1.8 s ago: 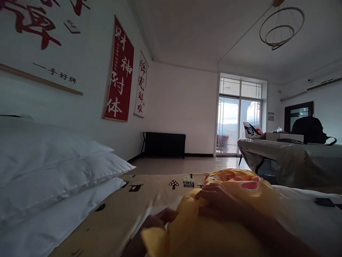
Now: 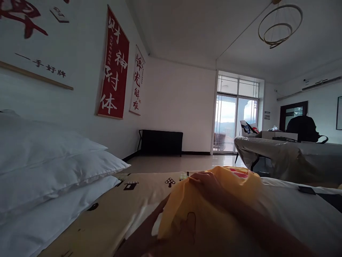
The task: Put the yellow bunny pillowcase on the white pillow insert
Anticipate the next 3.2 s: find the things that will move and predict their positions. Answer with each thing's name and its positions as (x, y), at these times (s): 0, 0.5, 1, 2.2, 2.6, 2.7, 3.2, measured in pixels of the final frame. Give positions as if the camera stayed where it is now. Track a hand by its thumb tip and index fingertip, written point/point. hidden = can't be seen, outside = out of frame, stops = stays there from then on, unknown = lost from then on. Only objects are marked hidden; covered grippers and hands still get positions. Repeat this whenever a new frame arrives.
yellow bunny pillowcase: (206, 208) (200, 207) (210, 214) (207, 206) (208, 207) (208, 206) (209, 209)
white pillow insert with black strap: hidden hidden (278, 219) (262, 218) (262, 220) (261, 219) (263, 226)
right hand: (192, 180)/(191, 186) (183, 179)/(176, 180) (183, 184)/(182, 194) (171, 212)/(170, 222) (177, 201)/(178, 211) (177, 200)/(176, 208) (175, 219)/(179, 222)

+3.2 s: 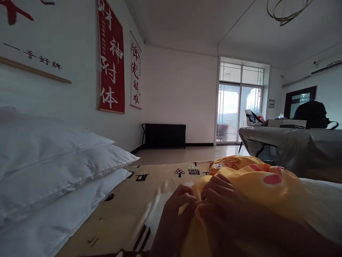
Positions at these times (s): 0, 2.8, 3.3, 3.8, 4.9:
yellow bunny pillowcase: (238, 196) (237, 203) (241, 196) (240, 195) (242, 192)
white pillow insert with black strap: (310, 213) (318, 208) (321, 205) (321, 210) (308, 203)
right hand: (203, 208)/(207, 210) (198, 187)/(196, 192) (197, 199)/(194, 200) (193, 213)/(190, 212) (201, 181)/(199, 187)

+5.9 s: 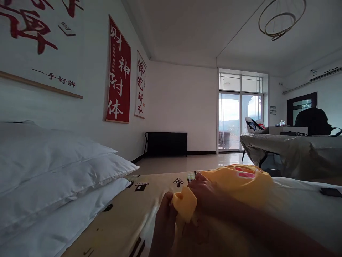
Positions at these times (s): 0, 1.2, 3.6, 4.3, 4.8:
yellow bunny pillowcase: (224, 203) (212, 206) (203, 195) (176, 194) (189, 194)
white pillow insert with black strap: (291, 214) hidden hidden hidden (254, 199)
right hand: (190, 198)/(193, 201) (208, 180)/(203, 173) (236, 160)/(231, 159) (228, 168)/(227, 167) (230, 170)/(228, 171)

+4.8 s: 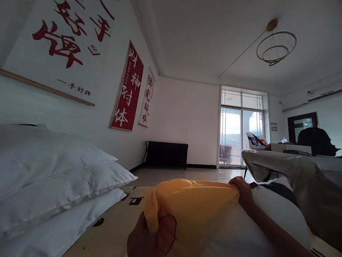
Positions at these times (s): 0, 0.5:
yellow bunny pillowcase: (190, 211) (193, 218)
right hand: (233, 187)/(230, 188) (217, 238)/(213, 230)

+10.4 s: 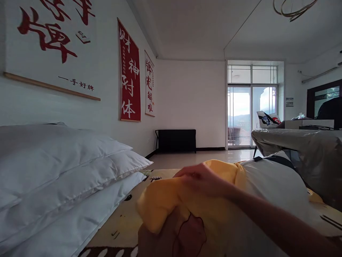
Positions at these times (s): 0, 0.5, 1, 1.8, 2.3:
yellow bunny pillowcase: (200, 206) (200, 203) (216, 197) (186, 202) (146, 213)
white pillow insert with black strap: (262, 200) (276, 206) (293, 213) hidden hidden
right hand: (182, 171)/(180, 180) (208, 169)/(215, 174) (232, 134)/(238, 141) (266, 159)/(258, 156) (237, 159)/(234, 159)

